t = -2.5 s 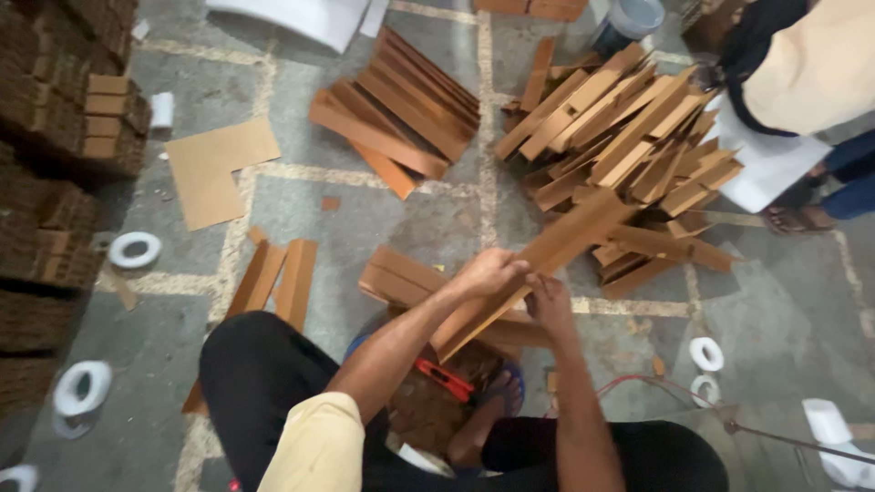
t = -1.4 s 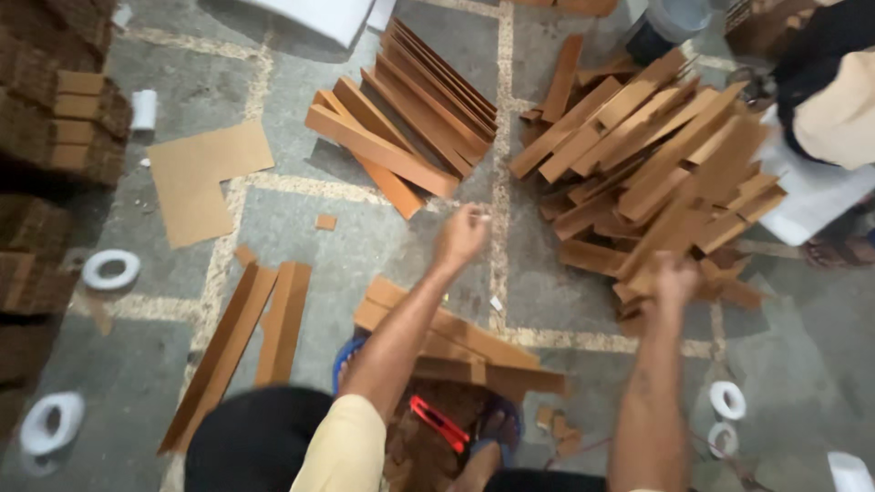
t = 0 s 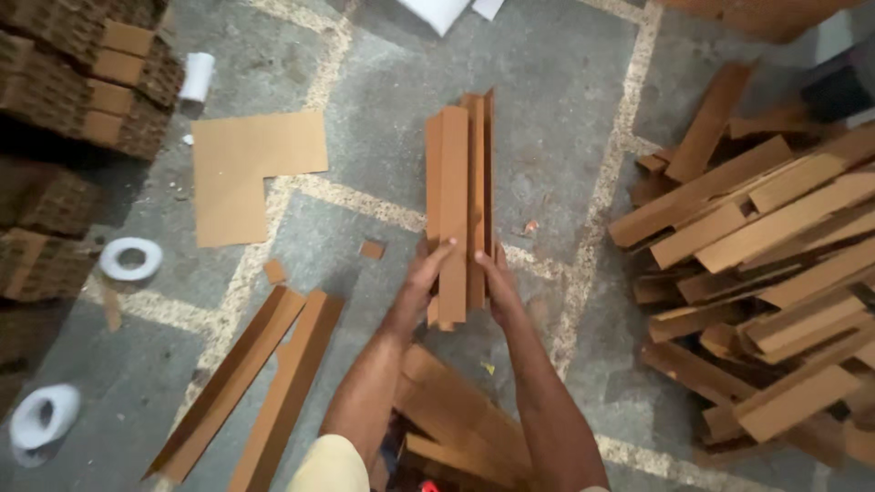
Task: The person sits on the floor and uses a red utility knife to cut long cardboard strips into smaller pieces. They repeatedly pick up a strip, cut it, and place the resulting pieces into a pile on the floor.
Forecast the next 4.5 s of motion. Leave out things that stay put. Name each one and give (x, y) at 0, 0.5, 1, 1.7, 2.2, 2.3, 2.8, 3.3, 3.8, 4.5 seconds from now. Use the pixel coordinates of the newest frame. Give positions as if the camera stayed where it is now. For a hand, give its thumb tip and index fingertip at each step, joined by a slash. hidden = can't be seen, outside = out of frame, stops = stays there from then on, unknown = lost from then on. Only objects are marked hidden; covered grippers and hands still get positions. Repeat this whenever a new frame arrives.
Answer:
bundle of folded cardboard strips: (459, 205) (376, 288) (269, 318) (286, 346) (286, 346) (286, 346) (286, 346) hidden hidden hidden
bundle of nested cardboard strips: hidden hidden (562, 114) (537, 155) (518, 172) (514, 168) (480, 185) (264, 312) (243, 358) (243, 358)
long folded cardboard strip: hidden hidden hidden (294, 74) (294, 74) (294, 74) (294, 74) (294, 74) (294, 74) (285, 124)
left hand: (450, 241)/(448, 230) (346, 317)/(350, 291) (271, 355)/(227, 324) (456, 200)/(449, 168) (498, 188)/(453, 175) (492, 188)/(454, 182) (466, 192)/(439, 171) (208, 313)/(195, 300) (241, 215)/(213, 216) (270, 115)/(276, 110)
right hand: (478, 253)/(486, 234) (381, 348)/(382, 327) (435, 352)/(442, 332) (597, 224)/(624, 211) (539, 196)/(557, 192) (523, 197)/(546, 193) (471, 232)/(470, 212) (290, 434)/(286, 415) (420, 267)/(433, 239) (411, 269)/(427, 236)

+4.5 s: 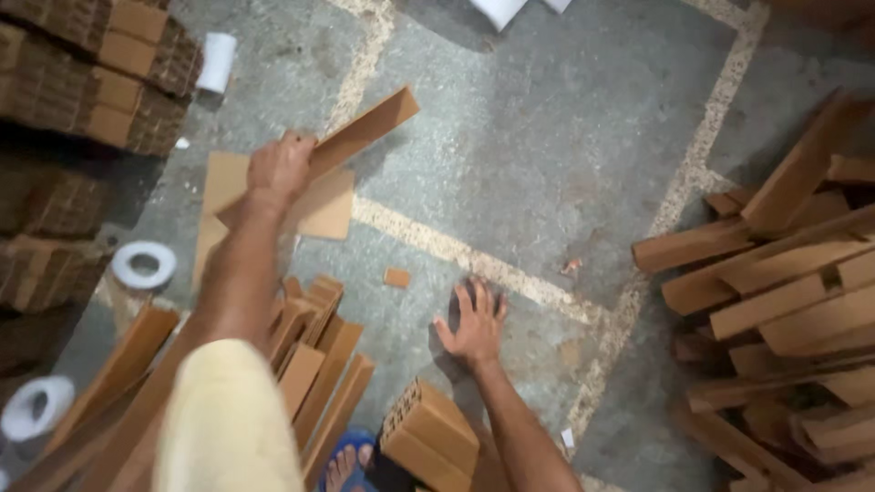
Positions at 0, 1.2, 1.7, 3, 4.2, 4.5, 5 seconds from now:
heap of notched cardboard strips: (779, 321) (779, 321) (732, 304) outside (785, 361) stops
notched cardboard strip: hidden hidden hidden (712, 441) (686, 395) (768, 381) (765, 371)
left hand: (306, 146)/(313, 140) (610, 301)/(617, 253) (754, 225)/(740, 177) (613, 403)/(622, 368) (343, 457)/(353, 390) outside/(378, 446) outside
right hand: (438, 319)/(460, 285) outside outside/(730, 476) outside (688, 399)/(723, 395) (732, 449)/(790, 433) (711, 429)/(747, 415)

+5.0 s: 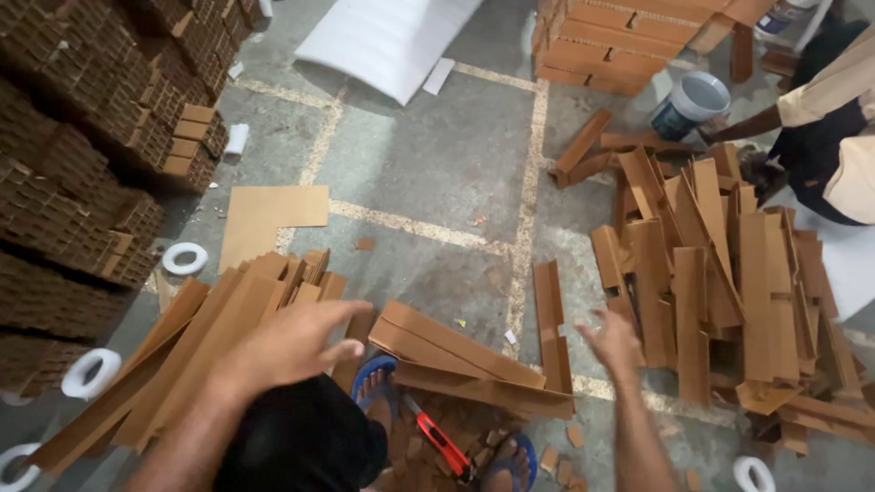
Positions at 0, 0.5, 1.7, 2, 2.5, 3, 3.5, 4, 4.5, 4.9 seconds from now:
thick bundle of cardboard strips: hidden (402, 69) (354, 160) (340, 166) (368, 166) (379, 190) (287, 234) (225, 330) (229, 306) (229, 306)
L-shaped cardboard sheet: (262, 216) (262, 216) (262, 216) (262, 216) (284, 191) (311, 193) stops
left hand: (358, 349)/(367, 301) (243, 286)/(240, 276) (251, 194)/(209, 183) (268, 188)/(253, 184) (344, 207)/(349, 213) (371, 244)/(375, 246) (265, 318)/(266, 293) (237, 349)/(228, 336) (273, 349)/(245, 312) (270, 346)/(244, 312)
right hand: (577, 325)/(595, 310) (499, 299)/(508, 282) (481, 234)/(493, 231) (410, 230)/(414, 221) (388, 225)/(400, 218) (393, 251)/(401, 239) (305, 325)/(307, 307) (381, 355)/(381, 345) (418, 346)/(417, 336) (420, 341)/(418, 330)

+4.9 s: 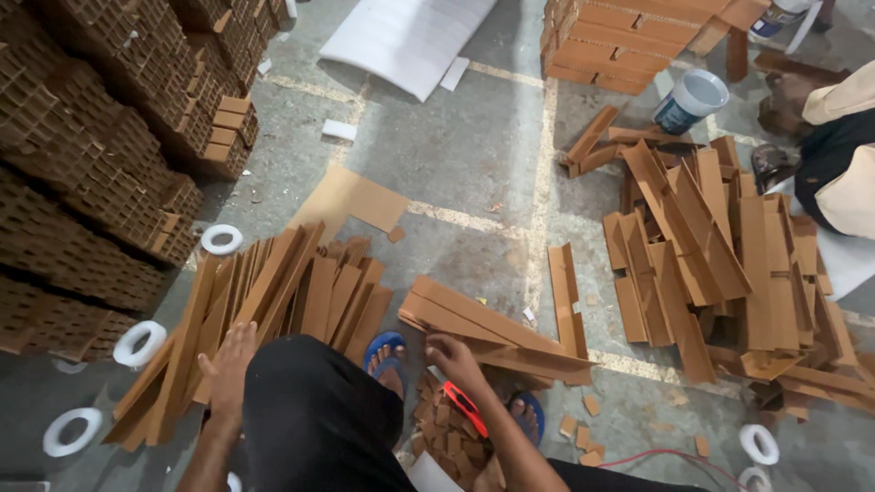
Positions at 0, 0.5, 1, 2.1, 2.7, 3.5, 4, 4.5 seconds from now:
notched cardboard strip: (567, 303) (567, 303) (567, 303) (567, 303) (567, 303) (567, 303) (567, 303) (583, 292)
thick stack of cardboard strips: hidden (396, 166) (396, 166) (428, 177) (433, 166) (202, 338) (233, 318) (233, 318)
angled cardboard strip: hidden hidden hidden hidden hidden (170, 306) (209, 278) (209, 278)
L-shaped cardboard sheet: (344, 201) (344, 201) (344, 201) (350, 187) (410, 206) stops
left hand: (276, 358)/(248, 323) (276, 369)/(256, 332) (303, 275)/(291, 250) (406, 211)/(397, 203) (398, 201)/(390, 188) (176, 360)/(151, 346) (205, 339)/(183, 315) (186, 332)/(162, 305)
right hand: (431, 353)/(428, 341) (434, 341)/(431, 335) (505, 289)/(508, 288) (436, 223)/(440, 222) (453, 229)/(444, 239) (366, 374)/(351, 360) (447, 352)/(445, 340) (568, 323)/(572, 318)

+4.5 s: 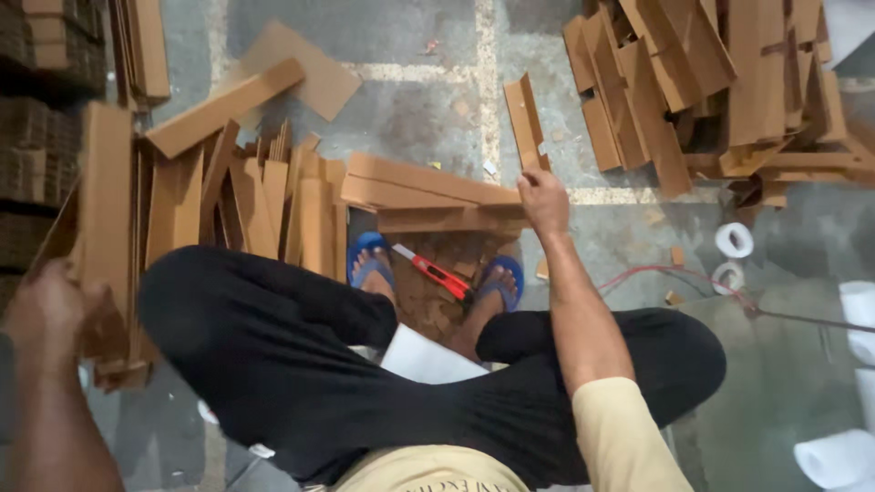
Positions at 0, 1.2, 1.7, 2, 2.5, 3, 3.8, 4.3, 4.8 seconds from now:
red utility knife: (439, 276) (439, 276) (439, 276) (439, 276) (439, 276) (424, 275) (541, 224) (502, 225) (432, 215)
notched cardboard strip: (528, 137) (658, 121) (749, 95) stops
angled cardboard strip: (105, 225) hidden (157, 50) (411, 180) (434, 204) (442, 212) (443, 213) (437, 215) (440, 204)
left hand: (106, 288)/(64, 267) (167, 186)/(143, 179) (118, 176)/(113, 139) (371, 177)/(383, 172) (388, 206)/(392, 199) (363, 204)/(355, 186) (354, 206)/(354, 202) (417, 215)/(422, 197) (421, 193)/(423, 192)
right hand: (518, 176)/(522, 170) (688, 157)/(702, 140) (503, 218)/(496, 206) (490, 243)/(478, 229) (485, 217)/(480, 205) (433, 286)/(430, 273) (531, 227)/(534, 234) (498, 231)/(518, 218) (439, 236)/(452, 223)

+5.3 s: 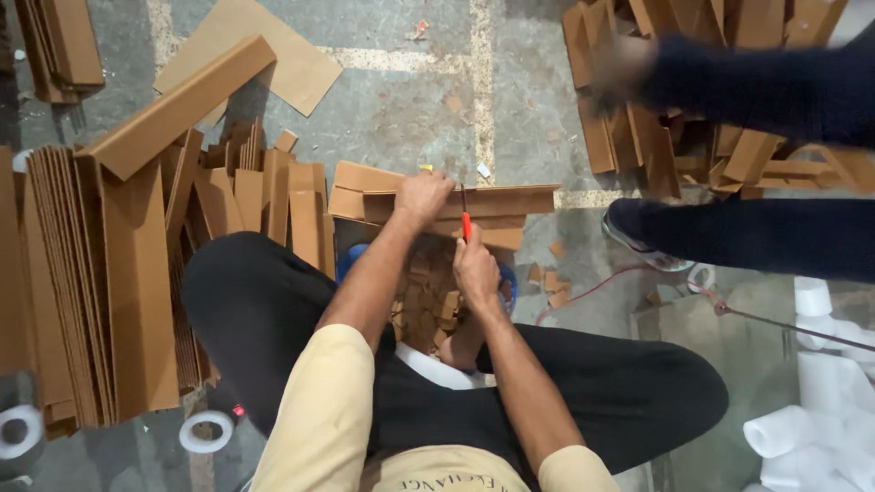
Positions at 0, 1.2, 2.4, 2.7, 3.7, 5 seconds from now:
red utility knife: (466, 227) (462, 224) (478, 224) (477, 215) (475, 310) (475, 310)
angled cardboard strip: (459, 202) (453, 208) (457, 203) (457, 203) (475, 217) (548, 220)
left hand: (442, 190)/(443, 189) (438, 194)/(439, 192) (449, 191)/(452, 188) (453, 194)/(454, 190) (445, 235)/(464, 209) (540, 226)/(541, 225)
right hand: (459, 238)/(471, 225) (459, 236)/(472, 236) (470, 239)/(484, 235) (470, 227)/(483, 226) (484, 234)/(487, 215) (565, 237)/(554, 235)

